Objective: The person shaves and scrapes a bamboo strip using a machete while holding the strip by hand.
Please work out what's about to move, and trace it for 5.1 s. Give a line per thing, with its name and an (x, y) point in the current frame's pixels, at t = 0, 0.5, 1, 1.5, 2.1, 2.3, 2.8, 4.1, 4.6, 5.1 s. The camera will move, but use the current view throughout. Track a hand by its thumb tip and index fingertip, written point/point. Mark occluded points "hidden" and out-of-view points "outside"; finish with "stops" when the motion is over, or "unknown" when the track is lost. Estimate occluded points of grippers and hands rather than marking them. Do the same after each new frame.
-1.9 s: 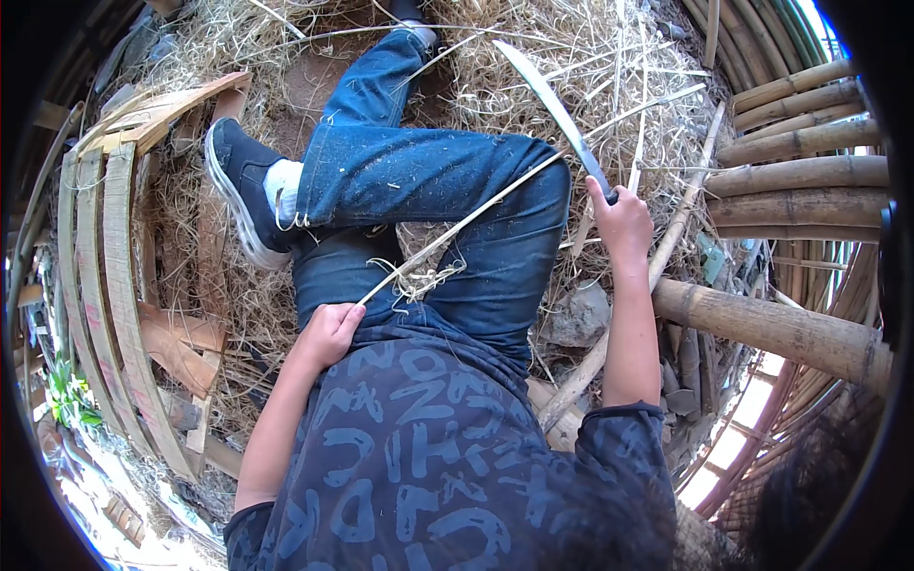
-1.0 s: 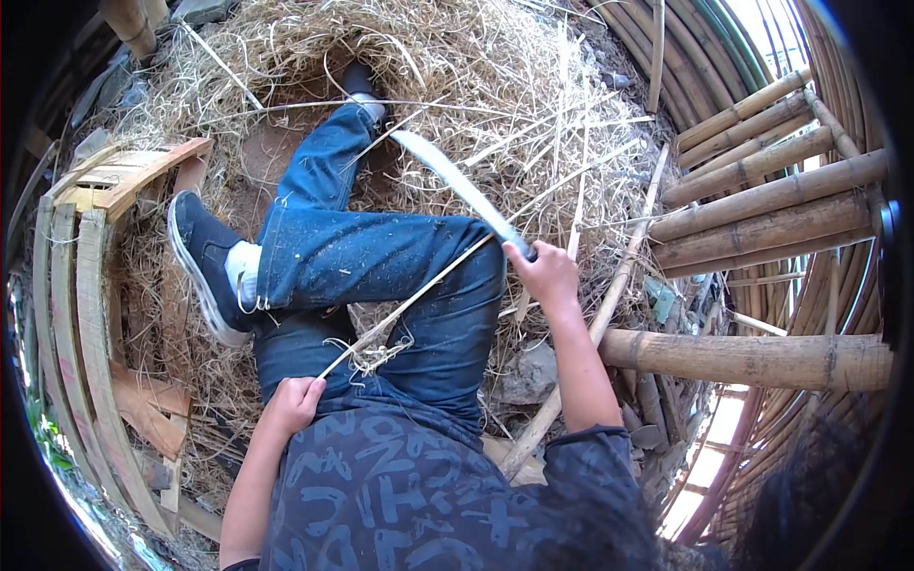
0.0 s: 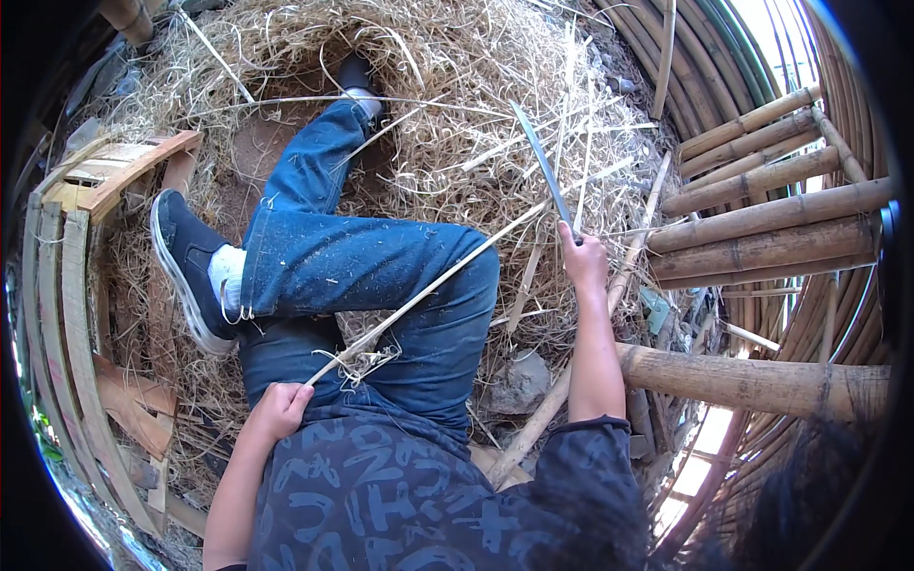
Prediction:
machete with black handle: (550, 178) (509, 175) (600, 192) (488, 204) (486, 225) (590, 184) (464, 219) (410, 240) (528, 214) (554, 198)
long thin bamboo strip with curled shavings: (457, 266) (455, 264) (460, 263) (454, 256) (459, 250) (455, 256) (456, 252) (438, 266) stops
left hand: (309, 388)/(298, 404) (314, 387)/(296, 408) (315, 384)/(294, 407) (291, 391)/(274, 414) (291, 381)/(270, 405) (292, 380)/(273, 403) (290, 378)/(270, 403) (289, 386)/(273, 403) stops
right hand: (559, 225)/(570, 252) (527, 221)/(551, 242) (603, 233)/(607, 259) (511, 241)/(541, 254) (520, 251)/(554, 256) (583, 231)/(596, 253) (493, 255)/(530, 258) (466, 310)/(479, 304) (545, 260)/(546, 267) (537, 245)/(543, 243)

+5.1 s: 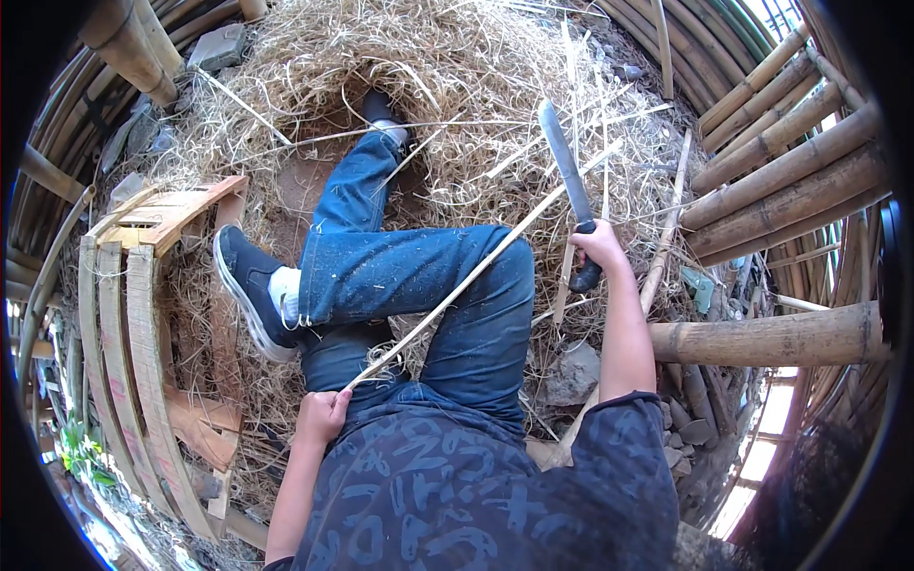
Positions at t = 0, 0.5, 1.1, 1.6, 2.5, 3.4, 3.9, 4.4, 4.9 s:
machete with black handle: (576, 190) (538, 210) (485, 252) (413, 311) (447, 280) (470, 266) (469, 270) (413, 302) (464, 274)
long thin bamboo strip with curled shavings: (478, 267) (475, 266) (478, 266) (472, 274) (452, 287) (430, 304) (427, 300) (420, 297) (415, 299)
left hand: (348, 391)/(338, 410) (348, 391)/(337, 410) (350, 386)/(338, 408) (350, 387)/(339, 409) (334, 395)/(320, 416) (333, 391)/(316, 403) (325, 386)/(303, 399) (317, 380)/(296, 393) (317, 379)/(296, 391)
right hand: (568, 237)/(573, 234) (541, 269)/(545, 268) (517, 313)/(519, 298) (460, 369)/(465, 347) (460, 353)/(464, 347) (473, 333)/(480, 326) (471, 333)/(477, 327) (440, 360)/(446, 349) (459, 340)/(467, 334)

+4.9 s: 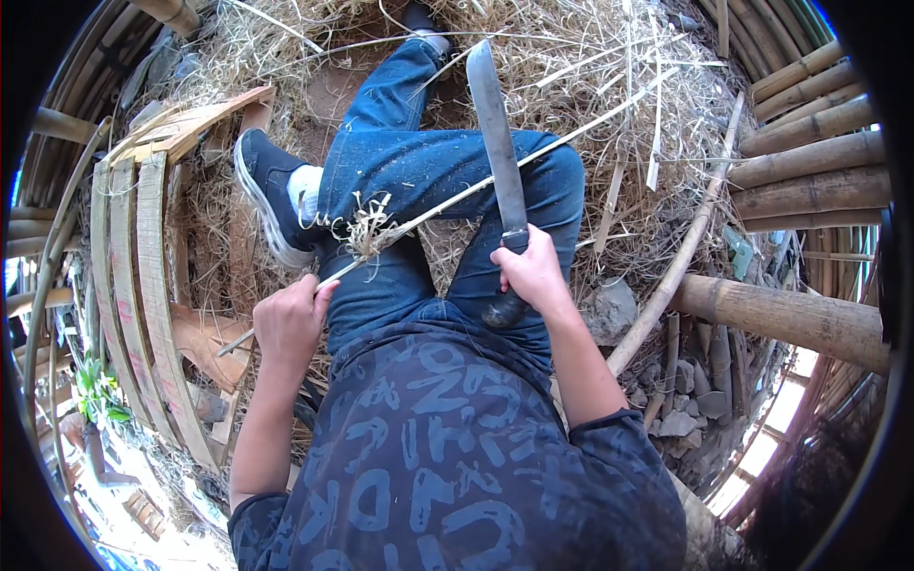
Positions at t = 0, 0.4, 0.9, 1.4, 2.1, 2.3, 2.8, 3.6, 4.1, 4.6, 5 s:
machete with black handle: (507, 180) (501, 184) (483, 197) (506, 191) (471, 208) (527, 194) (502, 208) (472, 219) (493, 211) (481, 225) (478, 224)
long thin bamboo strip with curled shavings: (451, 201) (448, 196) (452, 197) (454, 194) (453, 187) (460, 186) stops
left hand: (334, 284)/(309, 298) (332, 276)/(307, 290) (328, 281)/(306, 297) (336, 274)/(309, 291) (347, 257)/(319, 274) (352, 253)/(322, 270) (354, 244)/(322, 260) (365, 241)/(332, 259) (375, 237)/(340, 254) (370, 234)/(348, 246) (373, 231)/(350, 245)
right hand: (496, 252)/(505, 247) (497, 256)/(503, 250) (488, 270)/(491, 256) (497, 268)/(504, 256) (478, 287)/(485, 274) (494, 267)/(506, 259) (495, 286)/(502, 266) (481, 305)/(488, 287) (489, 298)/(494, 281) (499, 312)/(500, 294) (498, 314)/(501, 296)

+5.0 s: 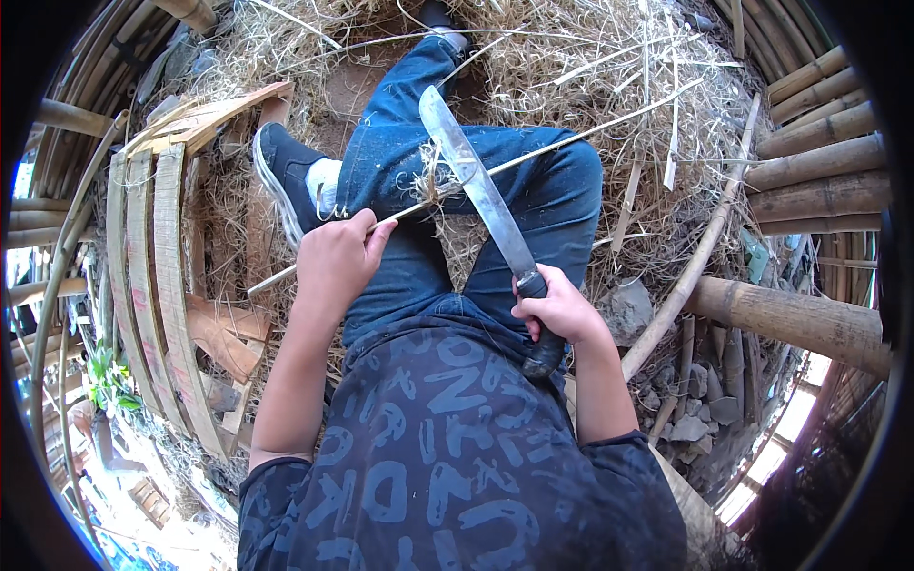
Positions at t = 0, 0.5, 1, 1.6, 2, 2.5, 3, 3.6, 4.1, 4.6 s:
machete with black handle: (497, 220) (516, 215) (495, 227) (505, 212) (496, 213) (533, 196) (587, 158) (630, 144) (643, 133) (628, 141)
long thin bamboo strip with curled shavings: (478, 177) (478, 179) (477, 180) (474, 187) (480, 187) (481, 187) (471, 195) (512, 218) (534, 211) (539, 209)
left hand: (392, 224)/(368, 237) (398, 223)/(373, 234) (398, 224)/(370, 238) (411, 222)/(382, 242) (419, 224)/(389, 244) (410, 230)/(380, 248) (349, 270)/(335, 278) (348, 292)/(340, 293) (342, 278)/(342, 285) (342, 276)/(343, 286)
right hand: (514, 310)/(518, 292) (516, 298)/(521, 281) (505, 310)/(510, 292) (503, 293)/(511, 278) (494, 293)/(499, 276) (507, 263)/(516, 251) (575, 215)/(583, 215) (619, 202)/(624, 202) (628, 191)/(633, 194) (613, 200)/(618, 206)

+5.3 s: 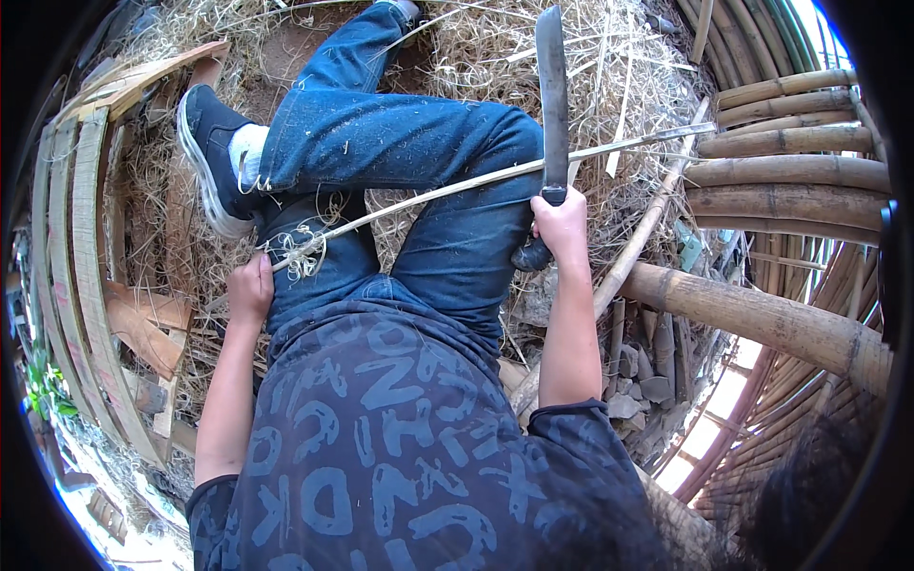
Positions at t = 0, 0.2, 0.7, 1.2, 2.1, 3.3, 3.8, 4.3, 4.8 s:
machete with black handle: (556, 136) (554, 138) (554, 140) (531, 146) (526, 154) (493, 153) (489, 132) (398, 172) (505, 142)
long thin bamboo strip with curled shavings: (471, 183) (472, 183) (468, 184) (467, 182) (463, 186) (460, 167) (451, 171) (455, 166) (456, 192)
left hand: (264, 254)/(265, 266) (264, 255)/(265, 267) (265, 257)/(267, 270) (266, 256)/(268, 268) (265, 256)/(268, 267) (272, 258)/(271, 265) (281, 267)/(267, 275) (285, 270)/(269, 279) (281, 275)/(260, 290)
right hand: (536, 197)/(539, 204) (535, 200)/(538, 206) (530, 205)/(534, 211) (516, 216)/(520, 221) (511, 225)/(517, 231) (487, 235)/(491, 232) (486, 201)/(494, 199) (421, 237)/(426, 225) (503, 213)/(508, 209)

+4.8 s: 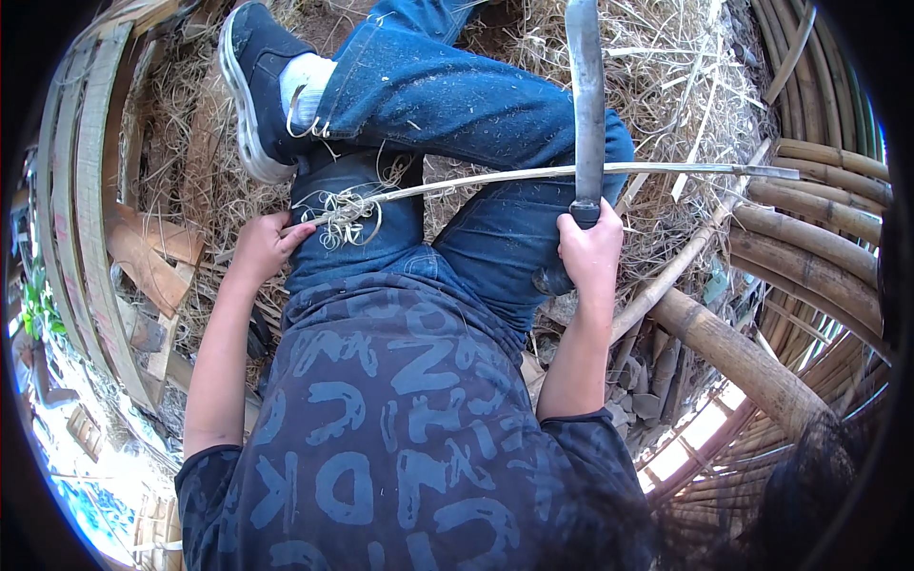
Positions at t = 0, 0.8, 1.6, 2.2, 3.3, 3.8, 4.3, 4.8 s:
machete with black handle: (588, 140) (578, 148) (561, 151) (569, 159) (519, 169) (544, 168) (503, 155) (527, 156)
long thin bamboo strip with curled shavings: (521, 174) (476, 166) (481, 158) (485, 160) (487, 154) (491, 146) stops
left hand: (312, 225)/(285, 236) (248, 236)/(215, 264) (268, 218)/(225, 251) (280, 214)/(237, 244) (295, 192)/(227, 217) (315, 172)/(236, 201) (320, 173)/(243, 201) (320, 175)/(261, 196)
right hand: (568, 214)/(574, 209) (535, 220)/(540, 224) (524, 227)/(529, 229) (530, 233)/(538, 231) (489, 258)/(501, 250) (497, 244)/(509, 236) (480, 255)/(492, 242) (492, 242)/(503, 230)

